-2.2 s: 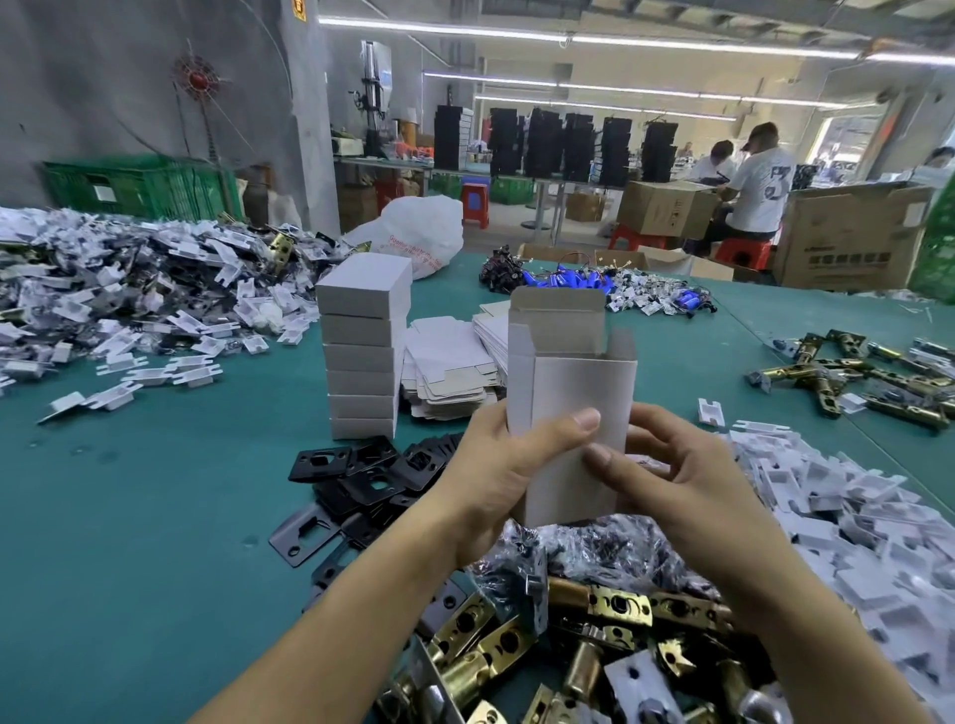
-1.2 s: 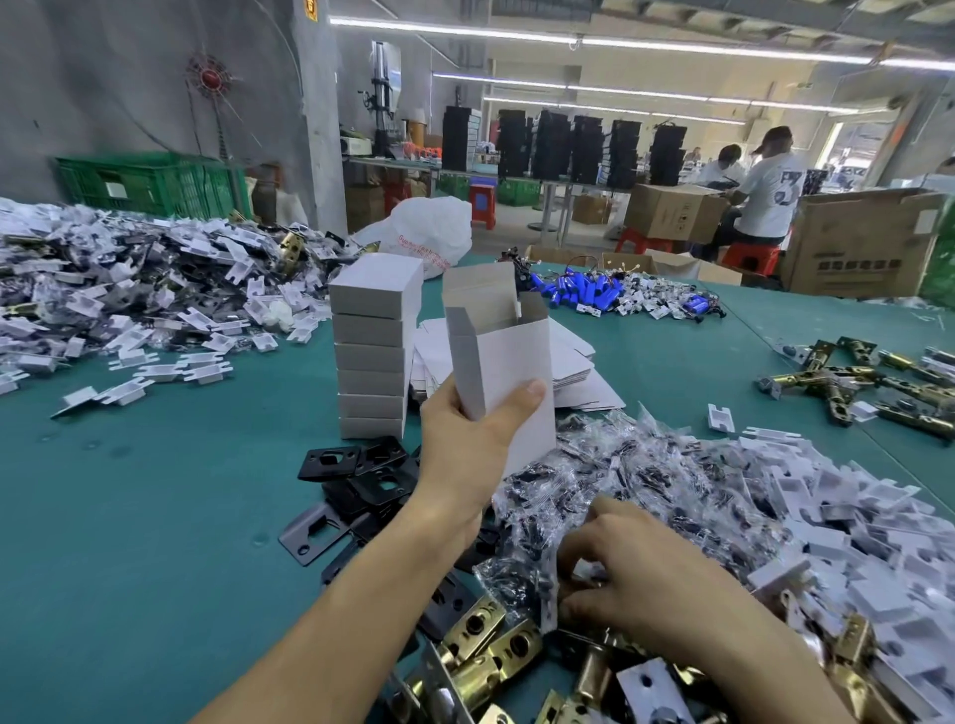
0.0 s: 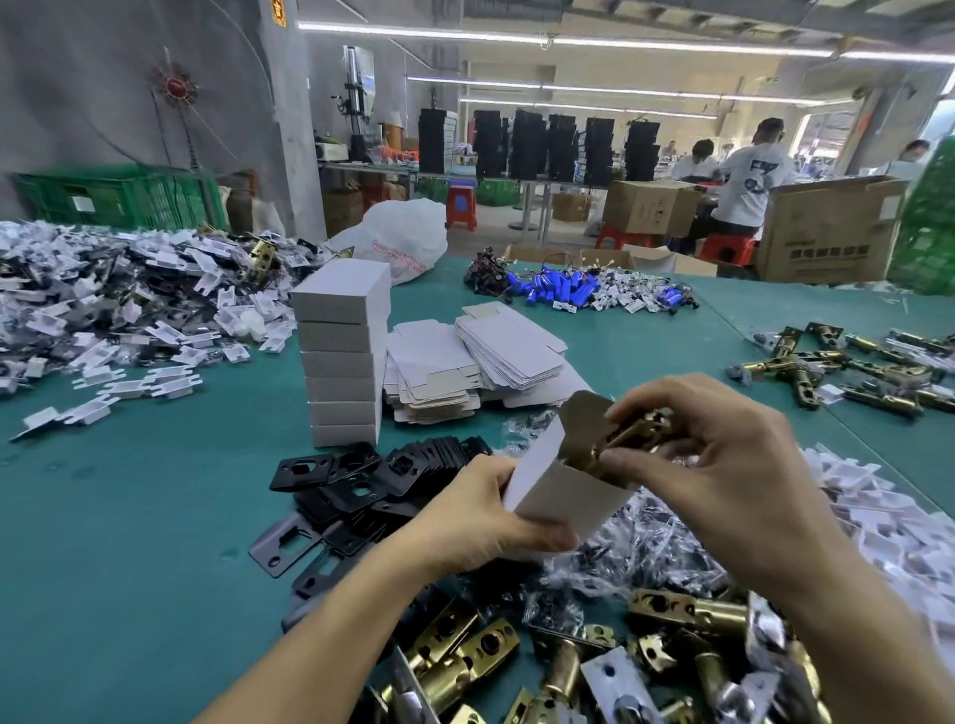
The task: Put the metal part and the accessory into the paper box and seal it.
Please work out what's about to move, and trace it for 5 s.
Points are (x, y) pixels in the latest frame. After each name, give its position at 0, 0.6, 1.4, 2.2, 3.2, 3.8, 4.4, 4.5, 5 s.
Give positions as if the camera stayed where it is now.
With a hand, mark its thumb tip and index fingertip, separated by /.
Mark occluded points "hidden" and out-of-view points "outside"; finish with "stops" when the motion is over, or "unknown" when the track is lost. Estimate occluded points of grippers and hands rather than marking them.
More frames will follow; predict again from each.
white paper box: (564, 485) (560, 485) (545, 476) (506, 476) (539, 483) (540, 488) (540, 477) (547, 473) (555, 472)
left hand: (569, 544)/(565, 503) (564, 542)/(566, 506) (553, 540)/(556, 488) (502, 480)/(502, 405) (537, 523)/(532, 500) (548, 529)/(540, 504) (568, 527)/(544, 490) (572, 529)/(540, 481) (417, 472)/(423, 439)
right hand: (596, 463)/(602, 426) (572, 467)/(543, 452) (781, 479)/(760, 472) (772, 447)/(750, 392) (540, 407)/(559, 406) (571, 414)/(569, 401) (537, 458)/(553, 445) (545, 466)/(559, 462) (577, 478)/(588, 478)

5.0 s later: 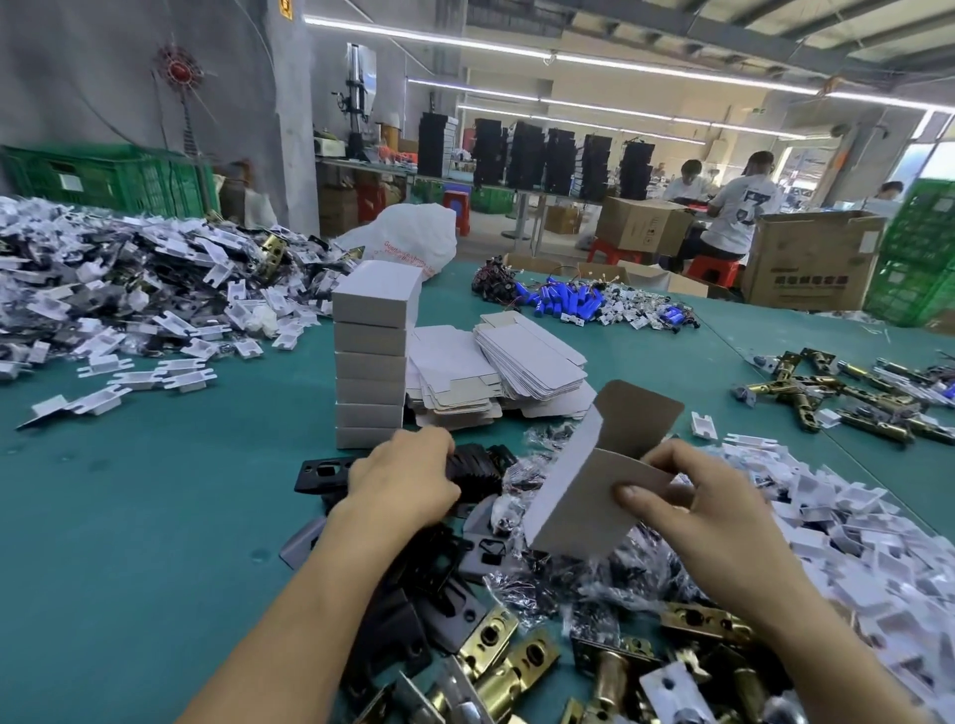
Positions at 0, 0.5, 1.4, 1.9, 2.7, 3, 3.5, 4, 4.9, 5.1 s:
white paper box: (597, 485) (604, 494) (607, 498) (599, 502) (609, 513) (608, 513) (613, 514) (597, 501) stops
black strike plate: hidden hidden (614, 424) (612, 433) (610, 473) (607, 481) hidden hidden hidden hidden
left hand: (447, 479)/(452, 446) (450, 489)/(429, 452) (591, 414)/(600, 408) (607, 447)/(607, 406) (631, 527)/(624, 402) (630, 530)/(624, 408) (638, 537)/(627, 418) (617, 503)/(573, 445) (607, 486)/(590, 435) (607, 488)/(592, 434)
right hand: (618, 492)/(632, 493) (614, 497)/(625, 491) (624, 455)/(607, 439) (632, 441)/(617, 433) (630, 469)/(622, 457) (627, 482)/(617, 472) (641, 473)/(619, 470) (620, 469)/(612, 435) (657, 510)/(650, 490) (655, 589)/(647, 520)

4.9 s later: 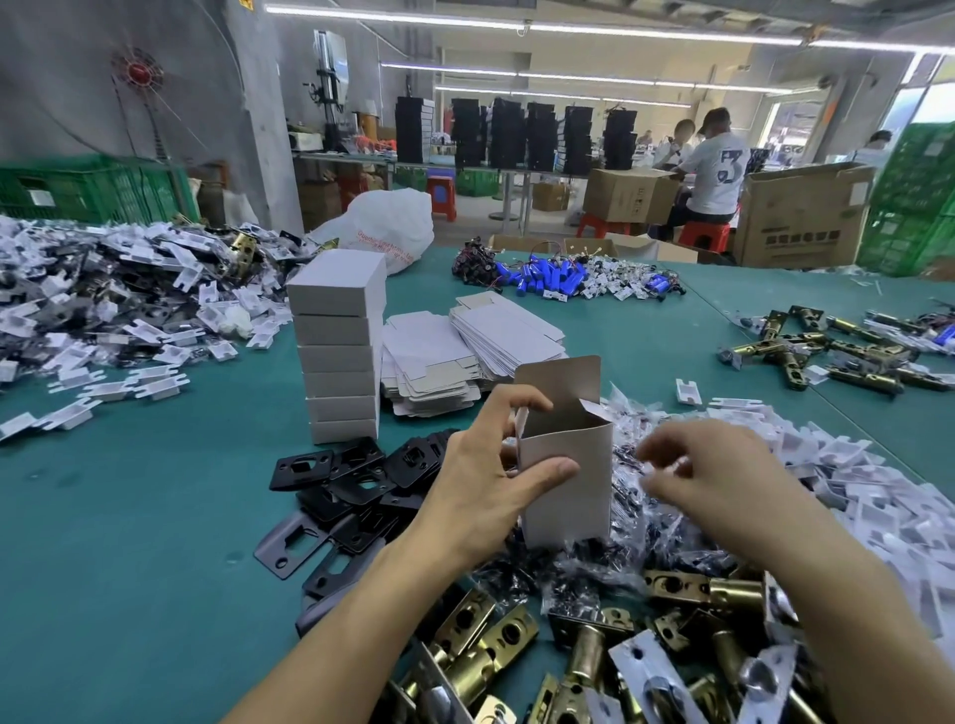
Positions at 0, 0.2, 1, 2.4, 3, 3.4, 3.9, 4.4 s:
white paper box: (566, 475) (564, 472) (568, 473) (575, 479) (572, 481) (572, 482) (573, 487) (580, 487)
left hand: (576, 459)/(554, 409) (576, 462)/(556, 408) (586, 469)/(530, 423) (589, 477)/(547, 420) (592, 474)/(548, 413) (584, 477)/(556, 430) (578, 463)/(545, 443) (588, 467)/(549, 439)
right hand: (633, 480)/(624, 460) (633, 559)/(626, 490) (640, 521)/(639, 486) (560, 469)/(560, 449) (551, 479)/(552, 445) (598, 445)/(585, 401) (599, 438)/(583, 414) (609, 442)/(586, 414)

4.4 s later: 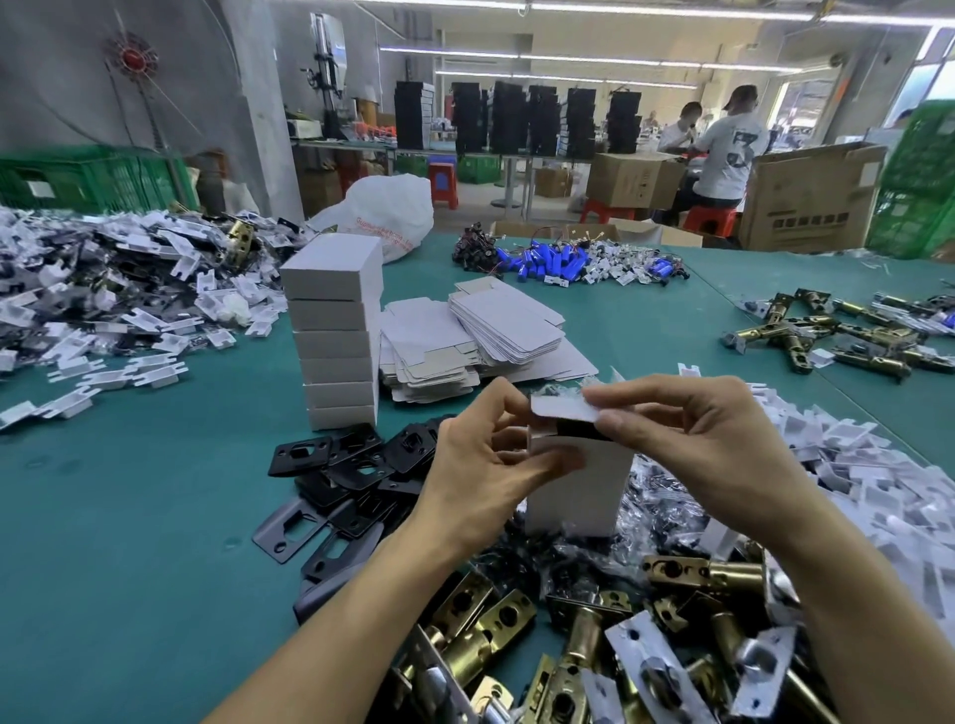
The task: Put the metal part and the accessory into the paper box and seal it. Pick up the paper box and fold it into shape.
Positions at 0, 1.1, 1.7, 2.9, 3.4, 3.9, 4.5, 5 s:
white paper box: (577, 470) (576, 467) (570, 469) (579, 399) (547, 396) (458, 305) (334, 226) (335, 237)
left hand: (585, 449)/(546, 422) (552, 408)/(559, 396) (563, 439)/(557, 414) (548, 392)/(534, 435) (490, 366)/(489, 390) (449, 300)/(427, 324) (322, 198)/(290, 219) (379, 250)/(284, 243)
right hand: (606, 424)/(583, 396) (599, 422)/(596, 421) (593, 448)/(578, 417) (623, 389)/(625, 364) (585, 386)/(595, 366) (594, 372)/(611, 335) (582, 388)/(575, 366) (579, 392)/(572, 372)

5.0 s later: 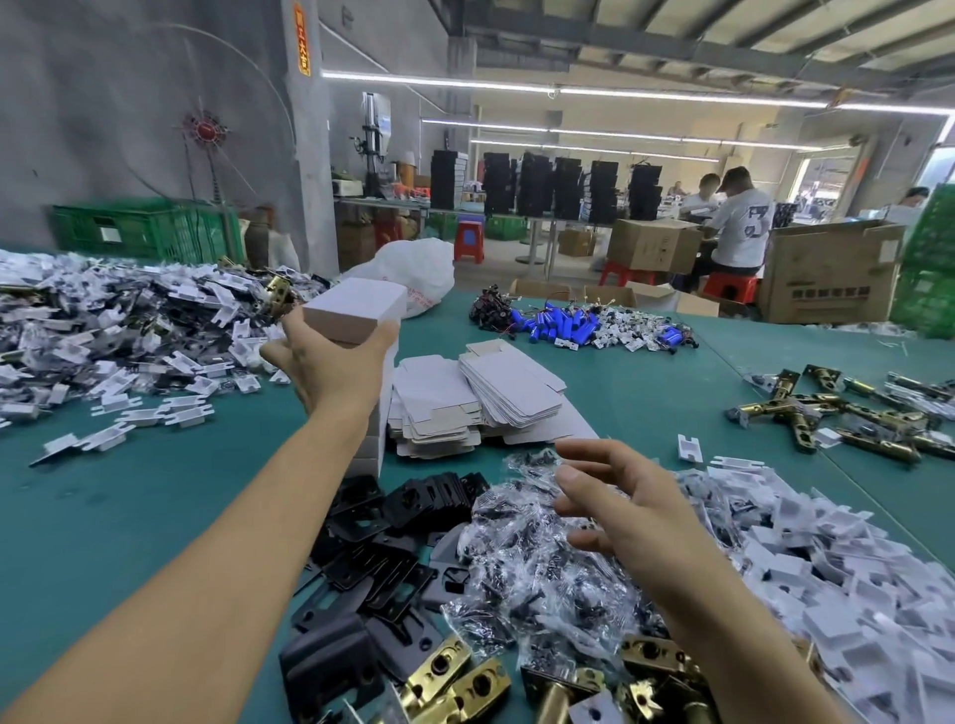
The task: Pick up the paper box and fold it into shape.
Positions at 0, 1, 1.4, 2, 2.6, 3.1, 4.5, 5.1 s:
white paper box blank: hidden hidden hidden hidden hidden (456, 385) (474, 387) (472, 398)
stack of flat white box blanks: (434, 406) (434, 406) (434, 406) (437, 396) (438, 398) (460, 398) (472, 399) (464, 409)
left hand: (394, 320)/(311, 309) (385, 308)/(304, 308) (388, 318)/(292, 305) (475, 429)/(428, 395) (467, 428)/(421, 423) (490, 432)/(456, 428) (519, 425)/(494, 396) (529, 452)/(488, 425)
right hand: (561, 465)/(555, 445) (562, 466)/(555, 449) (560, 467)/(551, 451) (564, 469)/(557, 452) (567, 469)/(560, 454) (569, 468)/(562, 453) (570, 524)/(572, 506) (570, 520)/(576, 502)

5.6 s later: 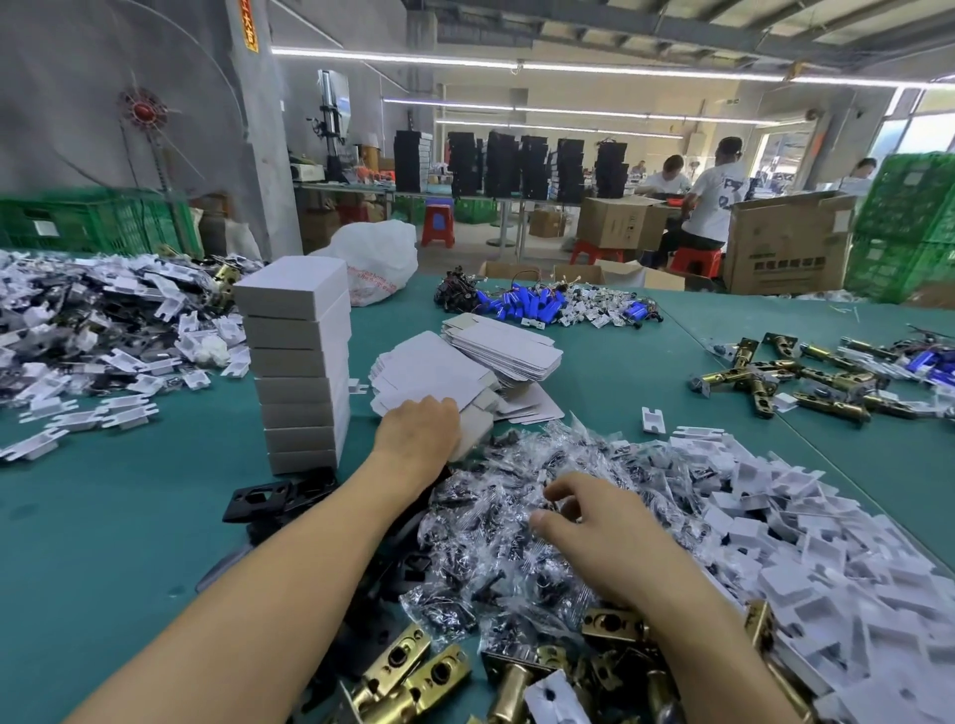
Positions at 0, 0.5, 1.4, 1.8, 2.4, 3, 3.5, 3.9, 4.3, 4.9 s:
white paper box blank: (433, 385) (436, 387) (493, 433) (549, 415) (554, 421) (467, 433) (466, 445) (439, 431) (488, 472) (515, 470)
stack of flat white box blanks: (425, 396) (425, 396) (425, 396) (429, 395) (366, 383) stops
left hand: (428, 418)/(432, 417) (444, 414)/(449, 409) (457, 366)/(458, 394) (429, 409)/(395, 404) (507, 347)/(497, 383) (482, 397)/(472, 412) (485, 397)/(429, 390) (480, 396)/(441, 370) (506, 409)/(533, 407) (463, 370)/(467, 373)
right hand: (529, 498)/(539, 478) (531, 480)/(538, 466) (536, 474)/(539, 491) (582, 452)/(579, 470) (589, 446)/(597, 466) (517, 471)/(460, 393) (541, 486)/(478, 409) (467, 501)/(449, 433) (497, 470)/(514, 373) (522, 427)/(523, 353)

